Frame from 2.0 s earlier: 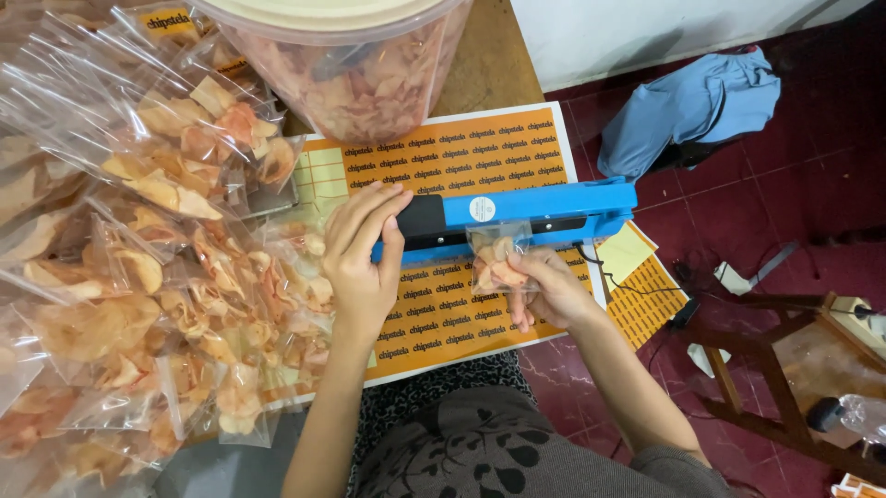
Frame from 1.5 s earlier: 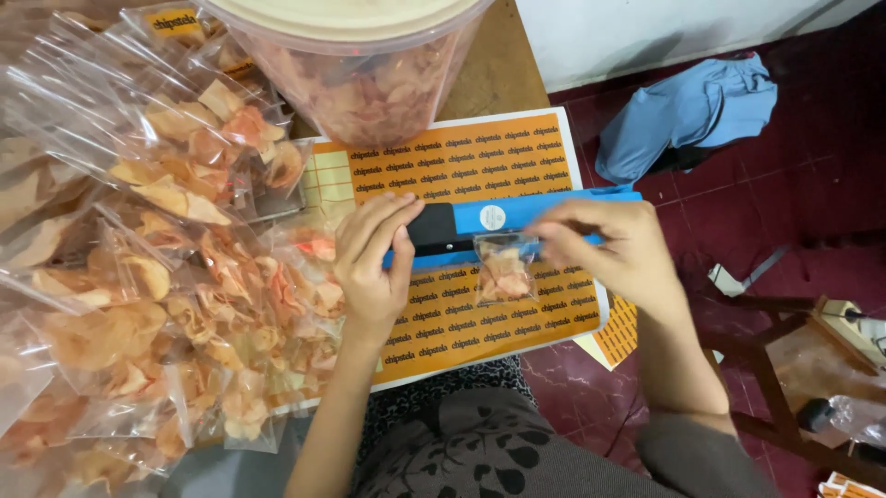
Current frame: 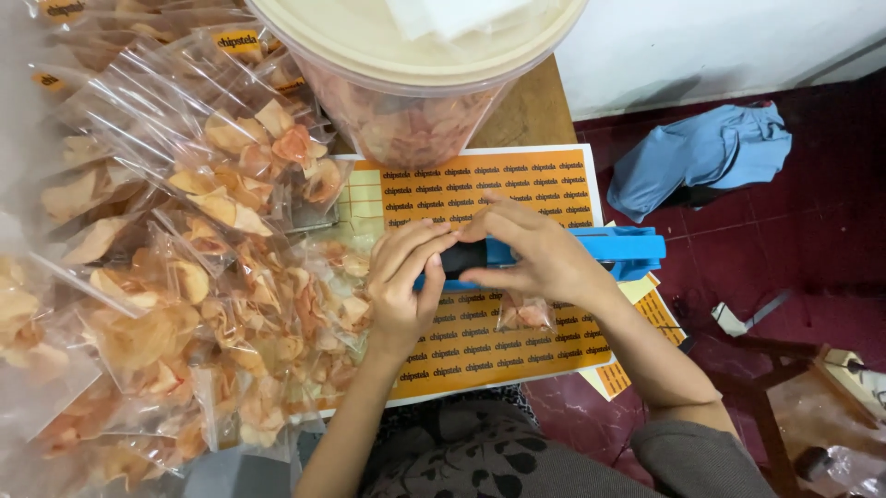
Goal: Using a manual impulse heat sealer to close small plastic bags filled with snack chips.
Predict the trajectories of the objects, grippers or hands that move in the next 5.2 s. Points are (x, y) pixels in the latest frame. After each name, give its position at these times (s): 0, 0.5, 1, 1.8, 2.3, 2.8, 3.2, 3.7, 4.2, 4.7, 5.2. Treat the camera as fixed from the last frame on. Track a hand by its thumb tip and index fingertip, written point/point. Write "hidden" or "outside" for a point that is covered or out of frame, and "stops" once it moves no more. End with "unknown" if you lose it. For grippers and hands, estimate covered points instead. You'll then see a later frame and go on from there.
blue impulse heat sealer: (533, 256) (539, 272) stops
small clear bag of reddish-orange chips: (526, 310) (526, 310) (546, 353) (501, 348) (446, 379) (426, 391) (407, 388) (354, 355) (238, 209) (59, 154) (59, 154)
left hand: (437, 251)/(459, 235) (456, 333)/(486, 329) (521, 356)/(549, 360) (498, 363)/(501, 344) (441, 385)/(436, 355) (425, 437)/(387, 371) (405, 444)/(359, 377) (316, 426)/(254, 375) (49, 340)/outside outside outside
right hand: (460, 278)/(464, 245) (502, 272)/(511, 253) (583, 334)/(562, 323) (537, 370)/(520, 345) (473, 369)/(483, 366) (437, 397)/(451, 412) (405, 421)/(405, 420) (361, 424)/(260, 315) (161, 303)/(121, 258) (44, 176)/(37, 166) (124, 174)/(107, 161)

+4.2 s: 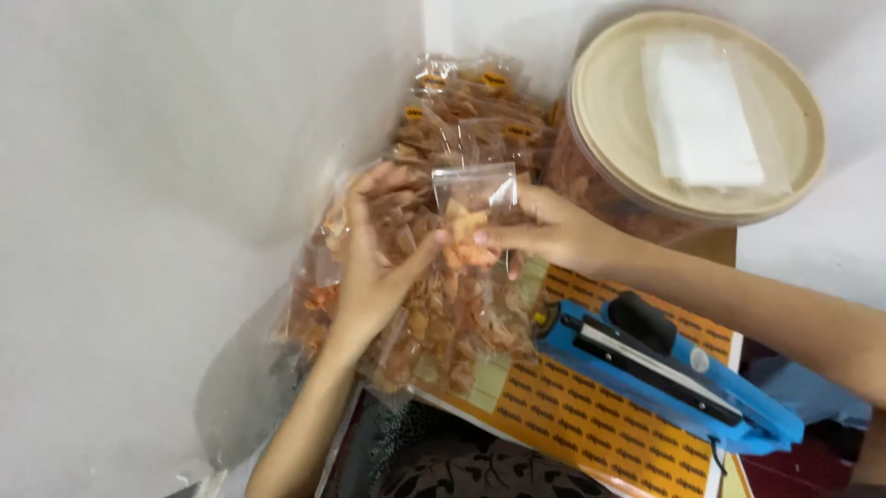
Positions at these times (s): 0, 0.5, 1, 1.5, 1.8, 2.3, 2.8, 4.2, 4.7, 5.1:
small clear bag of reddish-orange chips: (473, 221) (398, 150) stops
small clear bag of pale yellow chips: (468, 210) (471, 207) (473, 205) (470, 210) (495, 314) (520, 392) (534, 435) (560, 415) (552, 398) (558, 404)
left hand: (444, 227)/(382, 158) (419, 179)/(391, 115) (445, 196)/(422, 135) (464, 241)/(432, 157) (483, 297)/(500, 265) (508, 357)/(523, 376) (539, 400)/(565, 394) (576, 463)/(565, 387) (562, 415)/(547, 371) (575, 409)/(553, 349)
right hand: (479, 239)/(463, 210) (458, 159)/(447, 153) (487, 173)/(478, 164) (498, 190)/(492, 188) (505, 290)/(499, 197) (534, 385)/(526, 373) (579, 426)/(575, 435) (582, 426)/(581, 406) (579, 413)/(581, 395) (585, 400)/(586, 389)

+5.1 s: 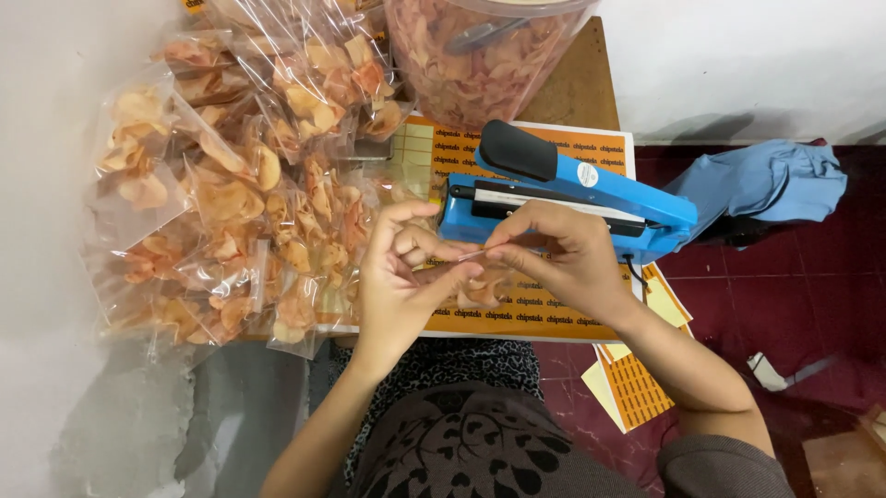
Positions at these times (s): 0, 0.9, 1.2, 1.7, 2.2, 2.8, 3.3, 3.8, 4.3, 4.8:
small clear bag of pale yellow chips: (482, 281) (483, 283) (481, 269) (497, 256) (528, 265) (570, 252) (568, 249) (564, 244) (559, 245) (562, 236)
left hand: (477, 266)/(434, 211) (458, 258)/(434, 249) (462, 266)/(439, 249) (499, 272)/(469, 210) (518, 256)/(518, 228) (559, 251)/(529, 212) (527, 202)/(526, 177) (511, 159)/(519, 133) (495, 167)/(497, 159) (489, 167)/(489, 166)
right hand: (486, 252)/(483, 241) (486, 284)/(482, 228) (495, 271)/(496, 242) (508, 249)/(525, 224) (536, 243)/(551, 230) (571, 265)/(569, 246) (580, 250)/(575, 232) (574, 245)/(571, 225) (568, 245)/(568, 225) (586, 197)/(579, 187)

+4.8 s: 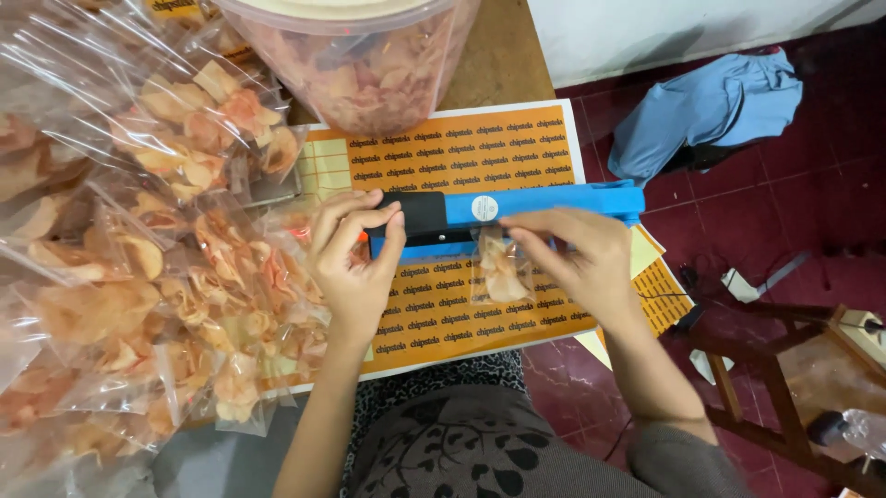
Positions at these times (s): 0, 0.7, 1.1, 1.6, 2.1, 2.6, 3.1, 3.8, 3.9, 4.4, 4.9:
small clear bag of pale yellow chips: (500, 270) (500, 270) (500, 270) (500, 270) (500, 270) (500, 270) (500, 270) (490, 283) (475, 289) (410, 293) (471, 289)
left hand: (397, 211)/(396, 213) (399, 211)/(395, 217) (398, 210)/(395, 215) (397, 209)/(396, 215) (400, 213)/(397, 215) (399, 209)/(399, 210) (456, 288)/(479, 295) (446, 293)/(456, 309) (439, 290)/(460, 292) (449, 341)/(419, 306) (448, 299)/(461, 301)
right hand: (512, 228)/(502, 219) (415, 229)/(408, 203) (416, 225)/(408, 202) (413, 226)/(408, 203) (416, 226)/(410, 203) (418, 230)/(411, 203) (557, 242)/(563, 265) (492, 302)/(488, 321) (474, 318)/(472, 328) (431, 341)/(430, 293) (489, 307)/(473, 315)

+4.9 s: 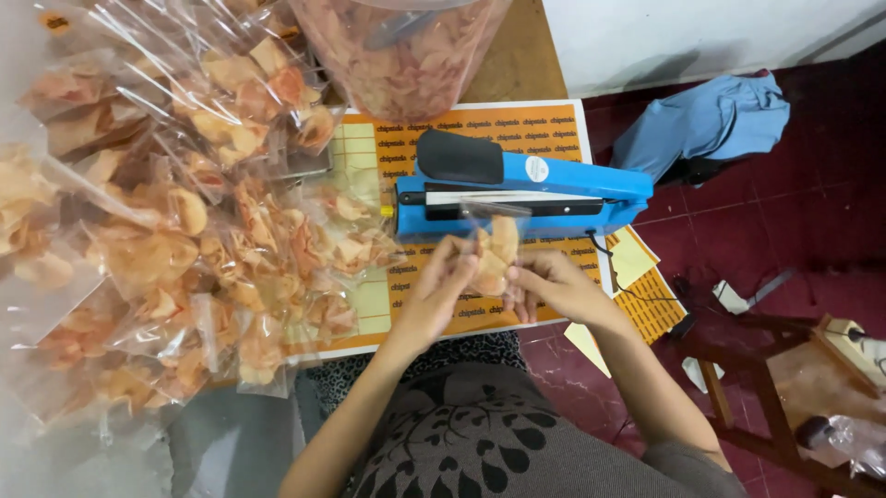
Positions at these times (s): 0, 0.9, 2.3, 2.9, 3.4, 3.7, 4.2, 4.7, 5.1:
small clear bag of pale yellow chips: (493, 252) (527, 238) stops
left hand: (475, 253)/(484, 261) (448, 179)/(459, 133) (422, 181)/(442, 165) (415, 178)/(436, 161) (413, 181)/(437, 162) (414, 182)/(438, 162) (418, 185)/(442, 164) (439, 198)/(447, 157) (441, 253)/(470, 264)
right hand: (508, 271)/(491, 281) (546, 235)/(542, 257) (555, 194)/(554, 215) (439, 195)/(434, 154) (431, 198)/(428, 157) (433, 200)/(430, 158) (435, 201)/(432, 160) (445, 196)/(439, 142) (573, 199)/(571, 236)

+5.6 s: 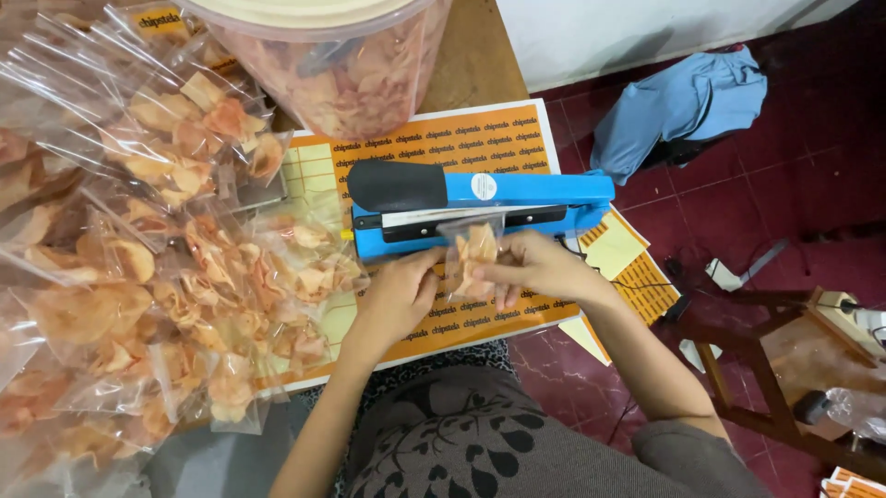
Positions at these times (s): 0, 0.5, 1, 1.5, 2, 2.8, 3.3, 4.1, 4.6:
small clear bag of pale yellow chips: (473, 257) (394, 302) (322, 322) (298, 322) (278, 312) (16, 144) outside outside outside
left hand: (430, 276)/(450, 255) (312, 289)/(343, 263) (262, 304)/(271, 313) (187, 329)/(230, 316) (273, 338)/(256, 301) outside outside outside (150, 215)/(55, 155)
right hand: (477, 274)/(470, 279) (390, 324)/(403, 330) (319, 365)/(328, 354) (304, 361)/(312, 345) (299, 367)/(288, 342) (37, 177)/(73, 170) outside (13, 148)/outside (156, 130)/(27, 136)

